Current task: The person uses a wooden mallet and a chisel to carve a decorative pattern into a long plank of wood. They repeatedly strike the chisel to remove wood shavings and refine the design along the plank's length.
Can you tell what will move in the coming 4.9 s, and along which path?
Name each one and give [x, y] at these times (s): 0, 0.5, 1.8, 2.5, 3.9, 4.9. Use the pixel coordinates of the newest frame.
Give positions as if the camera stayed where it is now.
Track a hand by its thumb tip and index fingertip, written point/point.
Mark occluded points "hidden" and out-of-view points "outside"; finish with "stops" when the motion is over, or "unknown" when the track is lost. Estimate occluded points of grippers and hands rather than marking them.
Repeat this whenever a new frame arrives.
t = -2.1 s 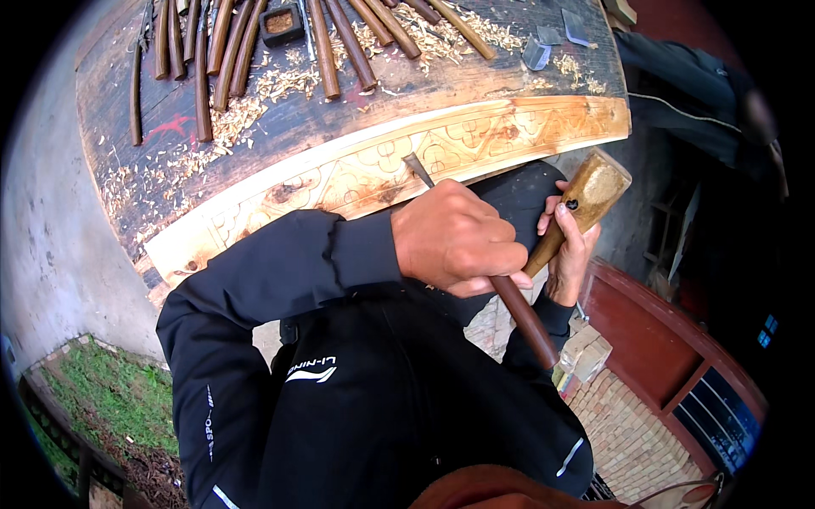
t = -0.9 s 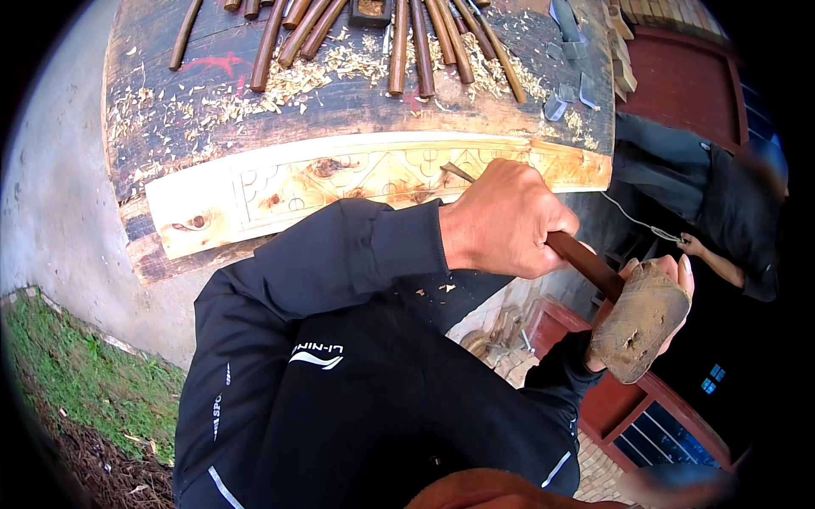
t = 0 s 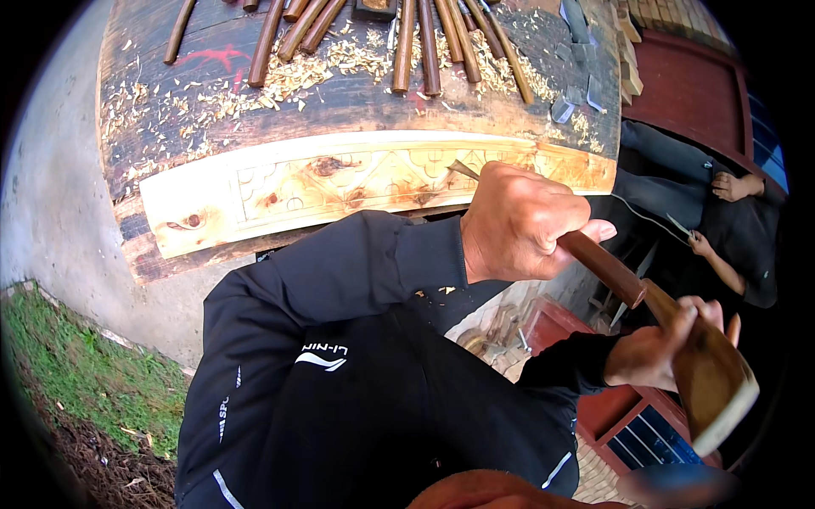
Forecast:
wood-handled chisel: [560, 237] [556, 249] [580, 183] [577, 174] [340, 221] [514, 308]
wooden mallet: [703, 363] [664, 307] [696, 211] [717, 235] [564, 253] [564, 251]
long patterned wooden plank: [388, 172] [388, 172] [388, 172] [388, 172] [435, 169] [429, 175]
left hand: [601, 230]/[546, 231] [575, 256]/[540, 245] [610, 183]/[577, 190] [598, 163]/[585, 165] [349, 226]/[368, 150] [500, 329]/[534, 280]
right hand: [696, 306]/[729, 315] [642, 269]/[691, 278] [671, 230]/[704, 225] [679, 218]/[714, 205] [549, 249]/[551, 232] [551, 246]/[551, 230]

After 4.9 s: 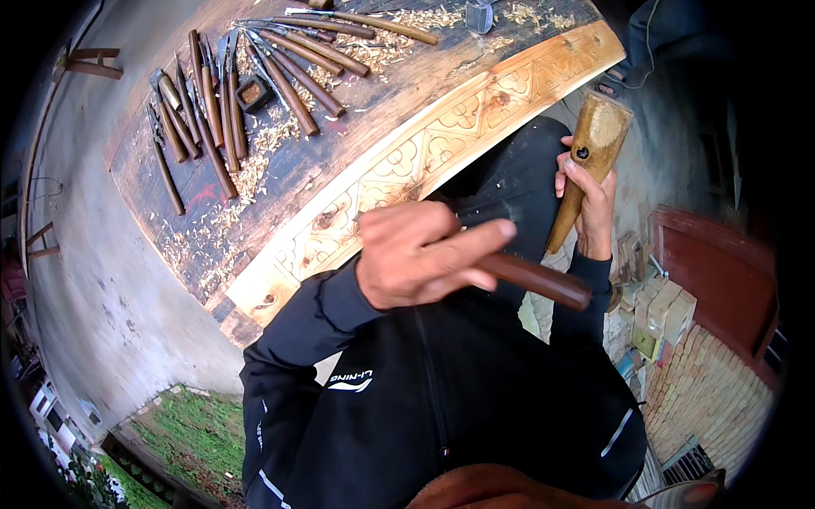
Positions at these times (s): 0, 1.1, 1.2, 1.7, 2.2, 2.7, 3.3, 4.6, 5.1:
wood-handled chisel: [484, 261] [528, 225] [527, 225] [529, 221] [530, 218] [515, 175] [518, 175] [539, 180] [515, 103]
wooden mallet: [590, 155] [597, 157] [597, 156] [598, 154] [598, 154] [734, 202] [668, 203] [722, 197] [631, 20]
left hand: [482, 289]/[493, 219] [549, 261]/[511, 215] [549, 259]/[510, 214] [551, 256]/[511, 212] [550, 252]/[512, 209] [548, 215]/[502, 177] [556, 216]/[513, 178] [565, 157]/[520, 181] [529, 98]/[513, 102]
right hand: [568, 159]/[565, 140] [573, 163]/[571, 143] [573, 163]/[571, 142] [574, 163]/[572, 142] [574, 163]/[573, 140] [686, 181]/[704, 161] [628, 163]/[679, 146] [656, 163]/[697, 135] [659, 54]/[665, 7]

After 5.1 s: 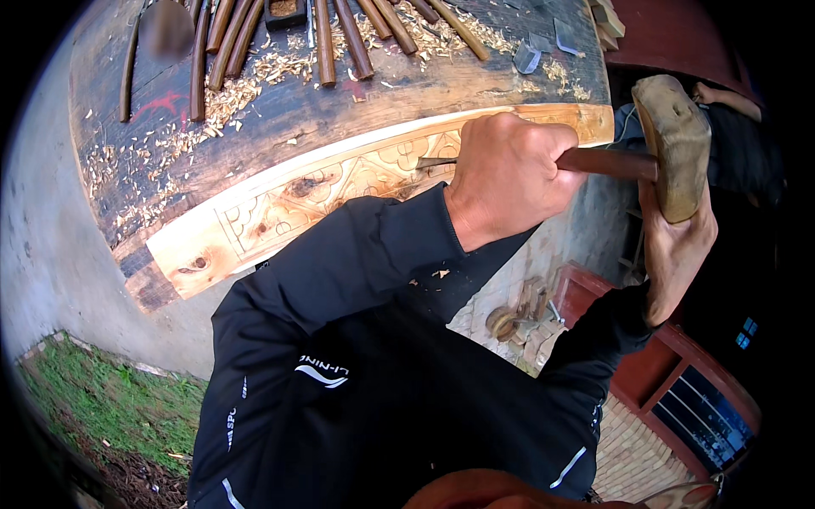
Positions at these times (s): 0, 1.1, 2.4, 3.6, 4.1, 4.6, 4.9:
wood-handled chisel: [560, 159] [567, 180] [540, 241] [521, 213] [514, 260] [521, 203] [519, 208]
wooden mallet: [675, 150] [689, 228] [702, 337] [707, 388] [685, 289] [726, 371] [678, 257]
left hand: [575, 163]/[560, 158] [567, 186]/[551, 188] [573, 227]/[520, 235] [566, 192]/[509, 212] [562, 268]/[498, 244] [573, 189]/[512, 208] [569, 194]/[509, 202]
right hand: [679, 182]/[706, 159] [638, 211]/[667, 203] [680, 267]/[716, 271] [692, 318]/[722, 306] [635, 236]/[670, 231] [732, 337]/[748, 323] [653, 229]/[703, 223]

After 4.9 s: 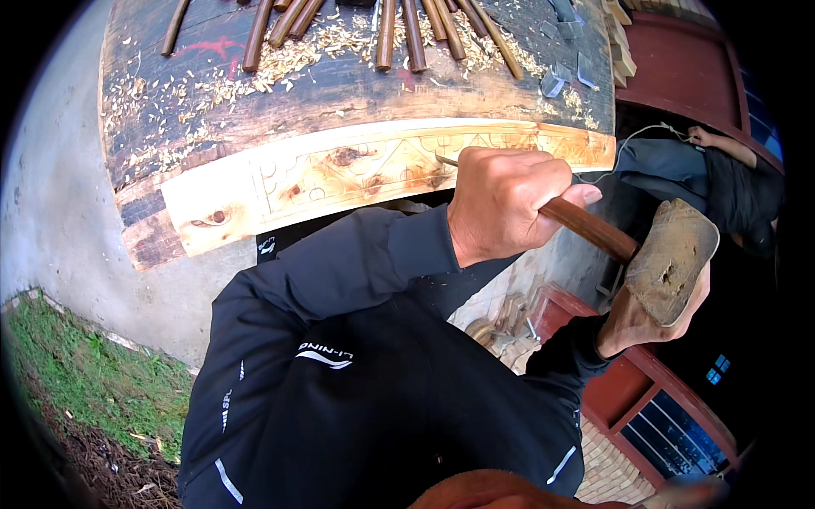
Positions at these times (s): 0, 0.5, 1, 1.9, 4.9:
wood-handled chisel: [548, 205] [551, 210] [554, 178] [537, 143] [488, 79]
wooden mallet: [670, 262] [678, 272] [687, 213] [669, 126] [665, 60]
left hand: [591, 198]/[539, 199] [592, 204]/[538, 211] [578, 170]/[561, 176] [568, 154]/[556, 154] [537, 87]/[486, 119]
right hand: [651, 238]/[692, 236] [650, 240]/[677, 244] [669, 215]/[699, 204] [667, 149]/[688, 128] [704, 92]/[716, 92]

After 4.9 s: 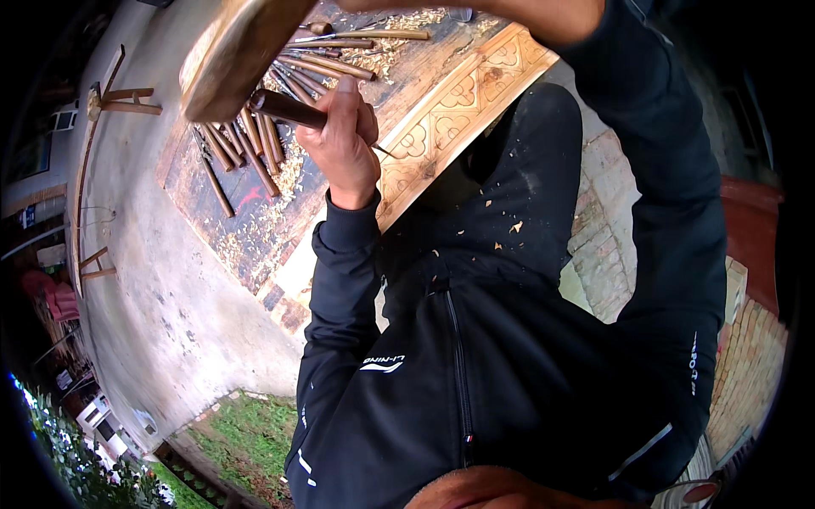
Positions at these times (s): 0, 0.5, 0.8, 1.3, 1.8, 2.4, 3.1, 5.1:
wood-handled chisel: [318, 120] [308, 127] [321, 143] [362, 129] [442, 123] [484, 162] [378, 96] [449, 231]
wooden mallet: [244, 51] outside [205, 56] outside hidden [606, 50] outside [581, 99]
left hand: [347, 82]/[357, 129] [329, 88]/[344, 129] [347, 105]/[355, 147] [390, 101]/[388, 140] [461, 108]/[451, 114] [502, 134]/[473, 162] [380, 67]/[387, 71] [513, 247]/[471, 227]
right hand: outside outside outside [386, 10]/outside unknown

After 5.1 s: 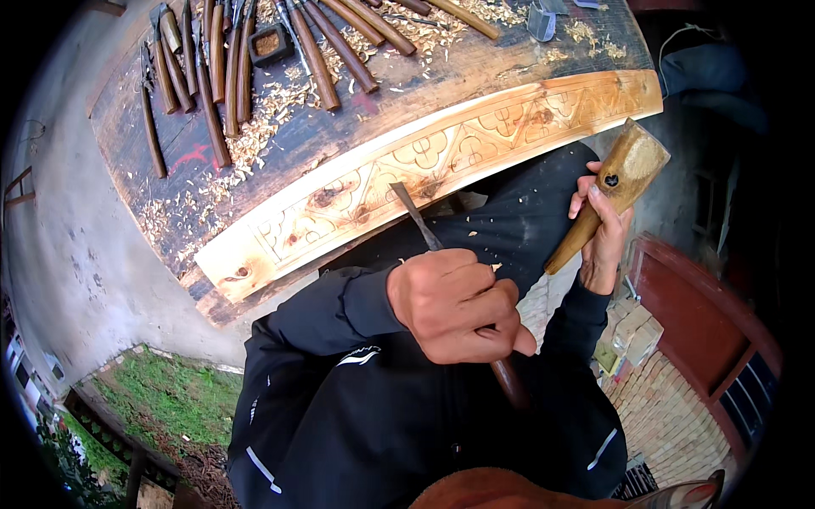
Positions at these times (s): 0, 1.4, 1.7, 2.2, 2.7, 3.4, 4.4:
wood-handled chisel: [465, 299] [458, 282] [478, 278] [509, 271] [536, 233] [491, 272] [528, 190]
wooden mallet: [616, 185] [621, 183] [622, 183] [621, 182] [695, 418] [657, 340] [737, 309]
left hand: [525, 335]/[498, 312] [523, 332]/[485, 296] unknown
right hand: [592, 187]/[591, 165] [596, 187]/[594, 166] [596, 187]/[594, 165] [603, 185]/[597, 163] [708, 350]/[751, 335] [643, 248]/[686, 250] [691, 222]/[735, 221]

